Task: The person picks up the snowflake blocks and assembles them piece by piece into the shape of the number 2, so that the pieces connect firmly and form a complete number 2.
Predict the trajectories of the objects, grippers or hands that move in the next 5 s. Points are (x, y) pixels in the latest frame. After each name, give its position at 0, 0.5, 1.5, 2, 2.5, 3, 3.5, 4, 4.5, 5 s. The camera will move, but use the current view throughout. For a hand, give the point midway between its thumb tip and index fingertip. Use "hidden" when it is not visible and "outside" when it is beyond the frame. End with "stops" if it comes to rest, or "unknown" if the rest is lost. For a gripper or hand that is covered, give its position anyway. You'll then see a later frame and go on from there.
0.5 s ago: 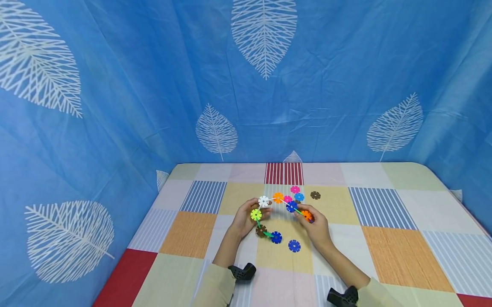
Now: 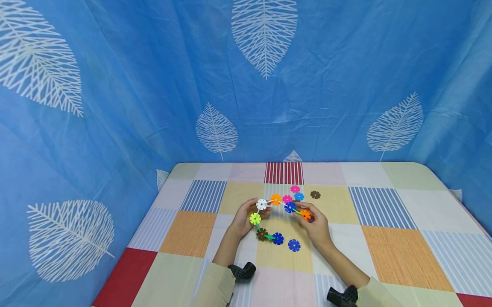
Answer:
multicolored snowflake block chain: (276, 200) (277, 198) (284, 191) (277, 188) (274, 200) (279, 204) stops
dark blue snowflake block: (294, 245) (294, 245) (294, 245) (294, 245) (294, 245) (294, 245) (294, 245) (294, 239) (310, 212) (310, 212)
brown snowflake block: (315, 194) (315, 194) (315, 194) (315, 194) (315, 194) (315, 194) (315, 194) (315, 194) (315, 194) (304, 198)
left hand: (264, 202) (260, 197) (259, 193) (252, 190) (252, 189) (249, 183) (239, 187) (238, 203) (266, 220) (261, 216)
right hand: (297, 210) (296, 210) (298, 207) (290, 211) (278, 227) (276, 231) (286, 235) (293, 241) (319, 196) (307, 198)

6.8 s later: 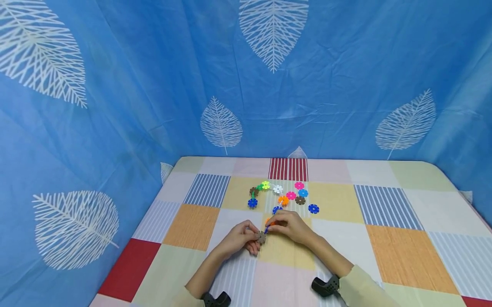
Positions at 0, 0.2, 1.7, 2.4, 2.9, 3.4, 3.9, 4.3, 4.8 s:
multicolored snowflake block chain: (283, 200) (283, 201) (282, 189) stops
dark blue snowflake block: (314, 208) (314, 208) (314, 208) (274, 218) (271, 218) stops
brown snowflake block: (261, 237) (262, 238) (263, 221) stops
left hand: (261, 236) (262, 236) (262, 219) stops
right hand: (270, 229) (269, 230) (313, 208) (277, 218) (274, 220) (273, 221) (272, 222) (272, 223) (299, 200)

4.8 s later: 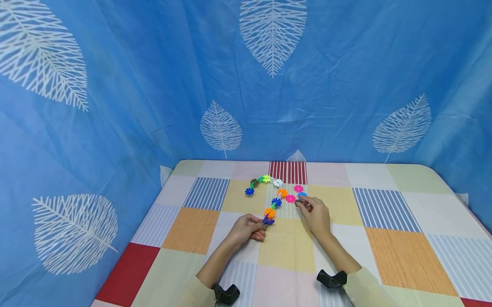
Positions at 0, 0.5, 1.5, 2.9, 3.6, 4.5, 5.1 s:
brown snowflake block: (299, 202) (300, 204) (279, 221) (275, 223) stops
light blue snowflake block: (302, 194) (302, 194) (302, 194) (302, 194) (303, 195) (284, 217) (282, 219)
right hand: (299, 203) (301, 204) (281, 216) (279, 217) (305, 196) (287, 217) (286, 222)

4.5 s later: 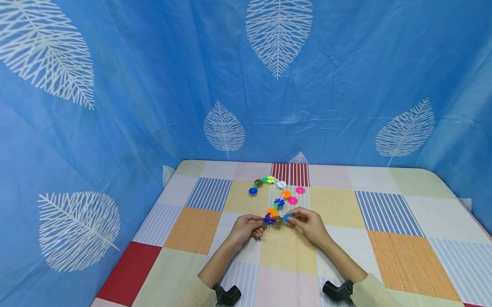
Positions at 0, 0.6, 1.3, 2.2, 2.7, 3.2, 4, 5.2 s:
pink snowflake block: (293, 200) (293, 200) (293, 200) (296, 217) (295, 218) (293, 221) stops
right hand: (290, 218) (288, 223) (297, 200) (299, 215) (299, 217) (296, 218) (296, 219) (308, 194)

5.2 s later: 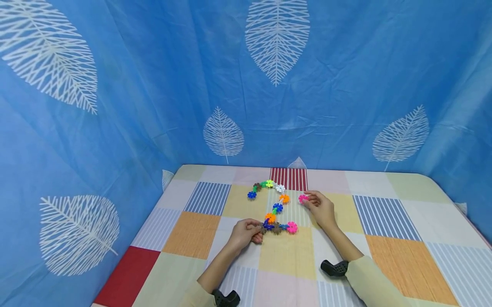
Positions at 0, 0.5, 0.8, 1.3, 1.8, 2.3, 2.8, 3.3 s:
multicolored snowflake block chain: (284, 199) (285, 199) (285, 199) (285, 199) (285, 200) (287, 198) (307, 195) (320, 205)
dark blue snowflake block: (269, 227) (269, 226) (269, 226) (269, 226) (269, 228) (271, 227) (291, 221) (298, 228)
brown snowflake block: (264, 229) (263, 229) (263, 229) (263, 229) (264, 231) (265, 229) (285, 223) (289, 228)
brown snowflake block: (277, 229) (277, 228) (277, 228) (277, 228) (277, 230) (279, 228) (299, 224) (306, 232)
light blue snowflake block: (284, 227) (283, 226) (283, 225) (283, 226) (284, 227) (286, 227) (306, 223) (313, 231)
pink snowflake block: (292, 228) (292, 227) (292, 227) (293, 227) (292, 229) (294, 228) (315, 224) (322, 234)
pink snowflake block: (304, 199) (302, 222) (302, 223) (302, 223) (300, 226) (302, 225) (324, 223) (332, 232)
left hand: (263, 227) (263, 227) (263, 226) (264, 227) (264, 229) (266, 226) (286, 221) (292, 227)
right hand: (306, 198) (305, 224) (305, 225) (304, 226) (303, 229) (304, 228) (325, 226) (334, 236)

